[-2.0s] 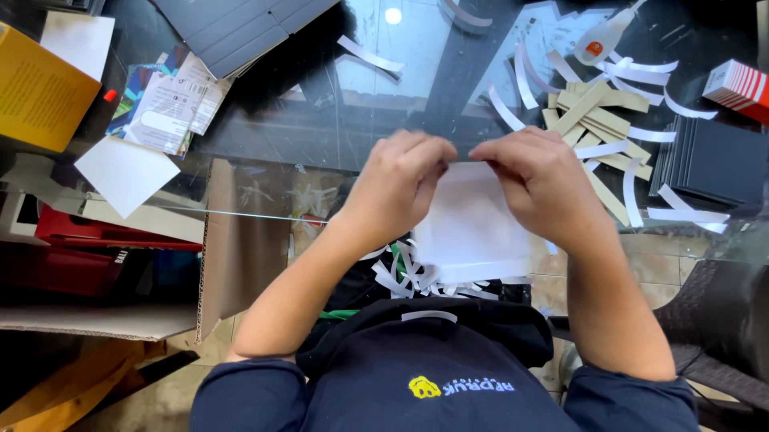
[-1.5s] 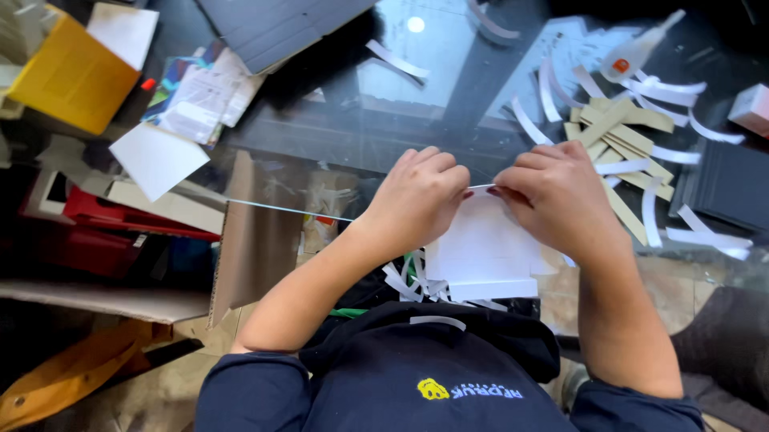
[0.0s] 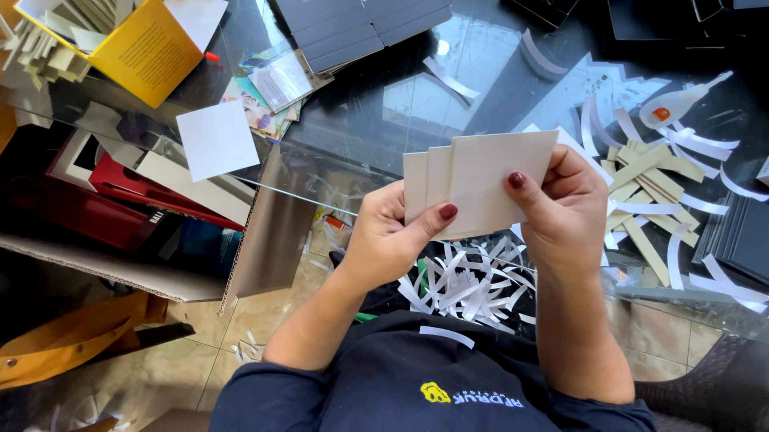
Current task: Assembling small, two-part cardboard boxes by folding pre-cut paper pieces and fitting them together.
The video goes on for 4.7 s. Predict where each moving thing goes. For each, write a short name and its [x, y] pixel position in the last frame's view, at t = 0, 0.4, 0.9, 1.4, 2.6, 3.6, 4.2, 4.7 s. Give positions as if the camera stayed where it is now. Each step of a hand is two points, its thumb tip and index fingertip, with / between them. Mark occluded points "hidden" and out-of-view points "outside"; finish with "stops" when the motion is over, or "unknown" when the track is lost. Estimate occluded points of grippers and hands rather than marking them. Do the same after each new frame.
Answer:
black and white folding box blank: [565, 150] [565, 150] [565, 150] [565, 150] [565, 150] [549, 182] [535, 177] [522, 177]
stack of white cards: [475, 186] [484, 183] [331, 111] stops
square cardboard insert: hidden hidden [503, 212] [478, 200] [587, 167] [537, 186] [529, 172] [515, 177]
tan cardboard strip: hidden hidden hidden hidden hidden [641, 167] [524, 190] [521, 218]
left hand: [452, 207]/[451, 205] [445, 218]/[438, 223] [459, 218]/[461, 163] [431, 194]/[434, 200] [537, 234]/[529, 187] [500, 211]/[502, 184] [485, 236]/[504, 165] [478, 226]/[497, 221]
right hand: [515, 174]/[523, 161] [542, 163]/[552, 153] [524, 209]/[523, 210] [522, 211]/[522, 184] [623, 182]/[628, 163] [669, 164]/[660, 134] [583, 196]/[569, 195] [537, 219]/[537, 220]

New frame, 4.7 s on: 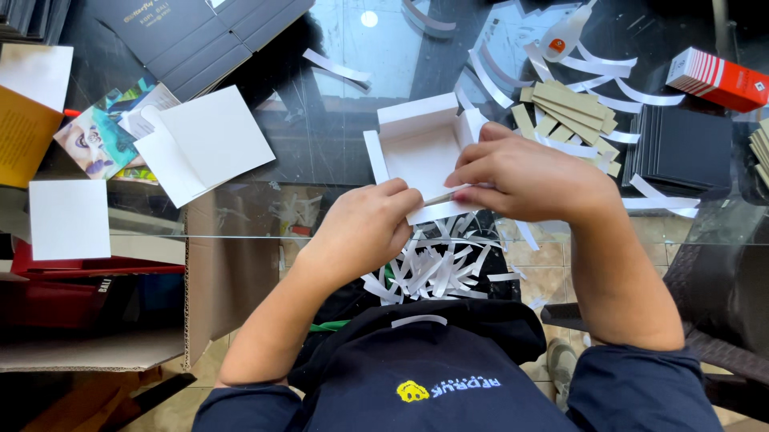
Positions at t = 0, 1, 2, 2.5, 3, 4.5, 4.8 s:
black and white folding box blank: [425, 158] [439, 159] [414, 167] [447, 180] [538, 197] [505, 177] [499, 177]
square cardboard insert: [422, 158] [429, 166] [418, 167] [451, 183] [480, 209] [486, 181] [488, 185]
tan cardboard strip: hidden [551, 168] [405, 133] hidden hidden hidden hidden
left hand: [401, 218]/[419, 207] [396, 221]/[410, 214] [403, 215]/[428, 203] [410, 264]/[437, 214] [440, 260]/[433, 227] [451, 238]/[458, 208] [448, 238]/[460, 209]
right hand: [453, 197]/[456, 196] [576, 182]/[579, 181] [425, 124]/[432, 101] [475, 237]/[472, 211] [520, 244]/[524, 233] [522, 208]/[523, 205] [516, 213]/[520, 213]

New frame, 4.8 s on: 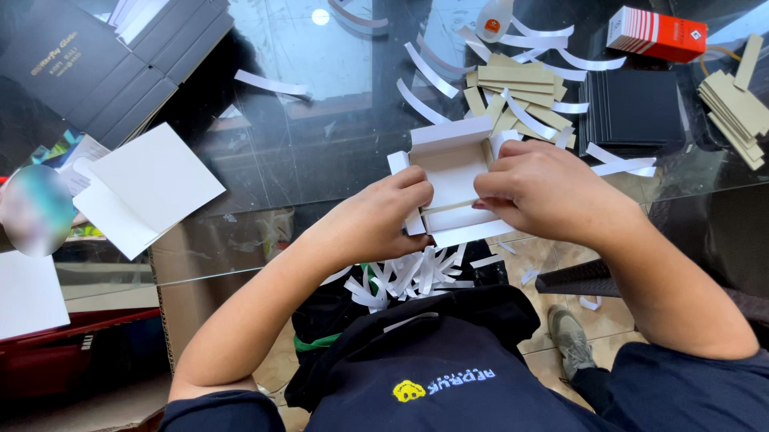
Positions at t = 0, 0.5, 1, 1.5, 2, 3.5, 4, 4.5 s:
black and white folding box blank: [452, 180] [453, 179] [452, 172] [455, 169] [456, 167] [442, 159] [438, 169] [439, 161]
left hand: [421, 240]/[428, 209] [429, 239]/[444, 213] [421, 228]/[441, 214] [406, 203]/[402, 143] [404, 201]/[403, 150] [397, 193]/[387, 161] [390, 187]/[388, 157] [388, 188]/[389, 162]
right hand: [484, 203]/[489, 202] [480, 214]/[485, 207] [493, 216]/[490, 211] [430, 209]/[419, 193] [428, 212]/[406, 202] [439, 203]/[458, 173] [444, 177]/[467, 130] [413, 225]/[433, 171]

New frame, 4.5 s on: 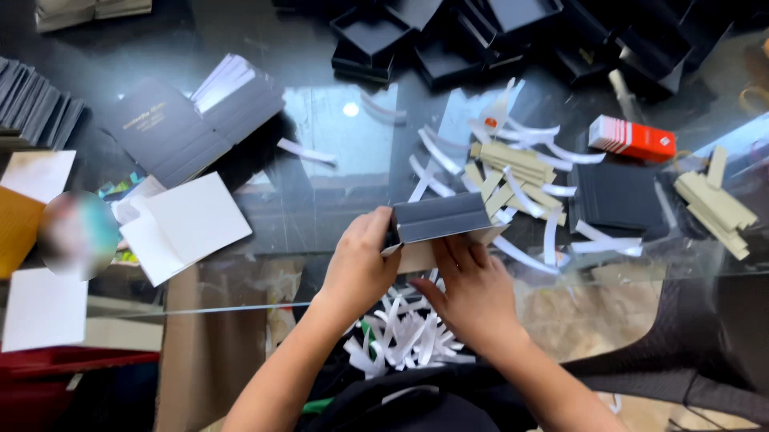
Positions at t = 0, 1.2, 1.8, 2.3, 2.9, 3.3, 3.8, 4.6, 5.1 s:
black and white folding box blank: [440, 227] [407, 232] [406, 230] [404, 233] [404, 231] [404, 232] [403, 227] stops
left hand: [394, 246]/[396, 224] [382, 310]/[382, 247] [382, 285]/[383, 248] [377, 285]/[381, 250] [378, 286]/[388, 245] [373, 281]/[385, 264] [376, 284]/[398, 265] [370, 285]/[380, 277] [378, 280]/[388, 276]

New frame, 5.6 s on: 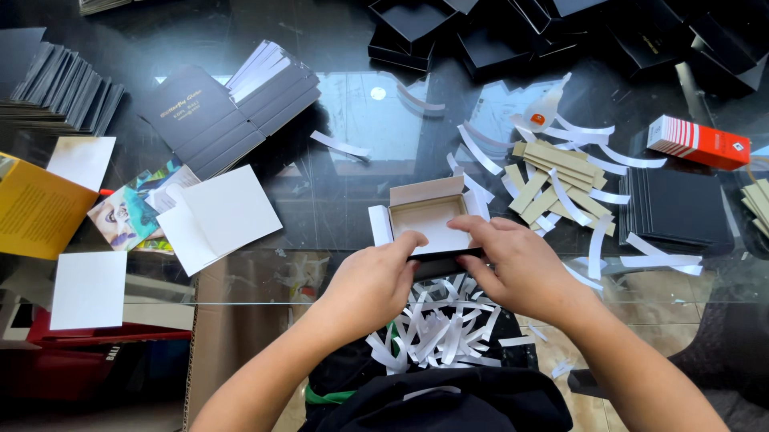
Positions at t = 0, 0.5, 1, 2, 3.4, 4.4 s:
black and white folding box blank: [430, 221] [431, 226] [438, 235] [443, 236] [442, 228] [450, 225]
square cardboard insert: [429, 223] [428, 227] [438, 237] [443, 236] [443, 224] [448, 231]
left hand: [408, 266]/[421, 242] [422, 281]/[422, 276] [438, 305]/[427, 284] [423, 277]/[425, 264] [452, 262]/[449, 264] [428, 282]/[427, 275]
right hand: [466, 257]/[452, 226] [461, 274]/[456, 262] [469, 309]/[452, 277] [468, 281]/[462, 271] [472, 276]/[467, 265] [477, 275]/[474, 267]

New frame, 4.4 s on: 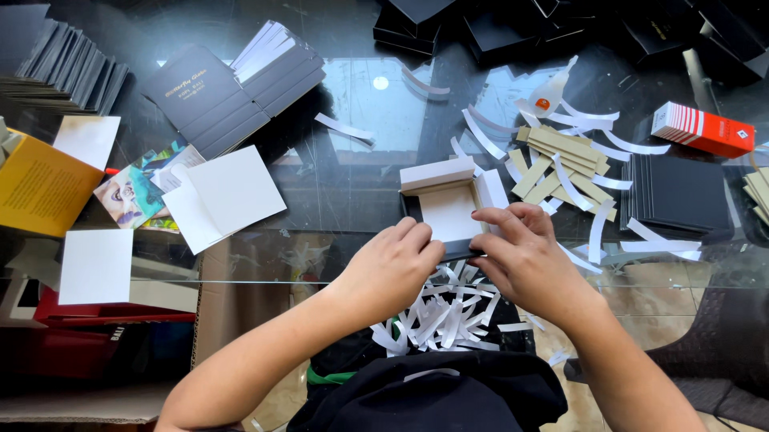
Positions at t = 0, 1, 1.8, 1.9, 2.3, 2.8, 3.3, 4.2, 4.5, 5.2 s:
black and white folding box blank: [452, 208] [455, 231] [453, 224] [454, 225] [458, 221] [450, 236] [445, 232] [446, 221] [451, 229] [454, 231]
square cardboard insert: [449, 214] [453, 235] [452, 225] [453, 225] [452, 228] [447, 235] [445, 229] [445, 223] [449, 229] [452, 234]
white glue bottle: [549, 94] [549, 94] [549, 94] [549, 94] [549, 94] [549, 94] [549, 94] [549, 94] [549, 98] [476, 216]
left hand: [429, 263]/[428, 257] [441, 286]/[435, 266] [429, 259]/[434, 243] [431, 259]/[432, 246] [434, 275]/[435, 265] [430, 277]/[427, 273] [424, 254]/[429, 233] [455, 292]/[438, 262] [456, 288]/[421, 262] [455, 291]/[424, 254]
right hand: [478, 257]/[474, 249] [478, 292]/[467, 257] [474, 262]/[472, 250] [475, 264]/[472, 253] [468, 264]/[465, 269] [464, 290]/[487, 258] [476, 251]/[473, 233] [456, 268]/[457, 253] [537, 116]/[562, 90] [504, 217]/[489, 204]

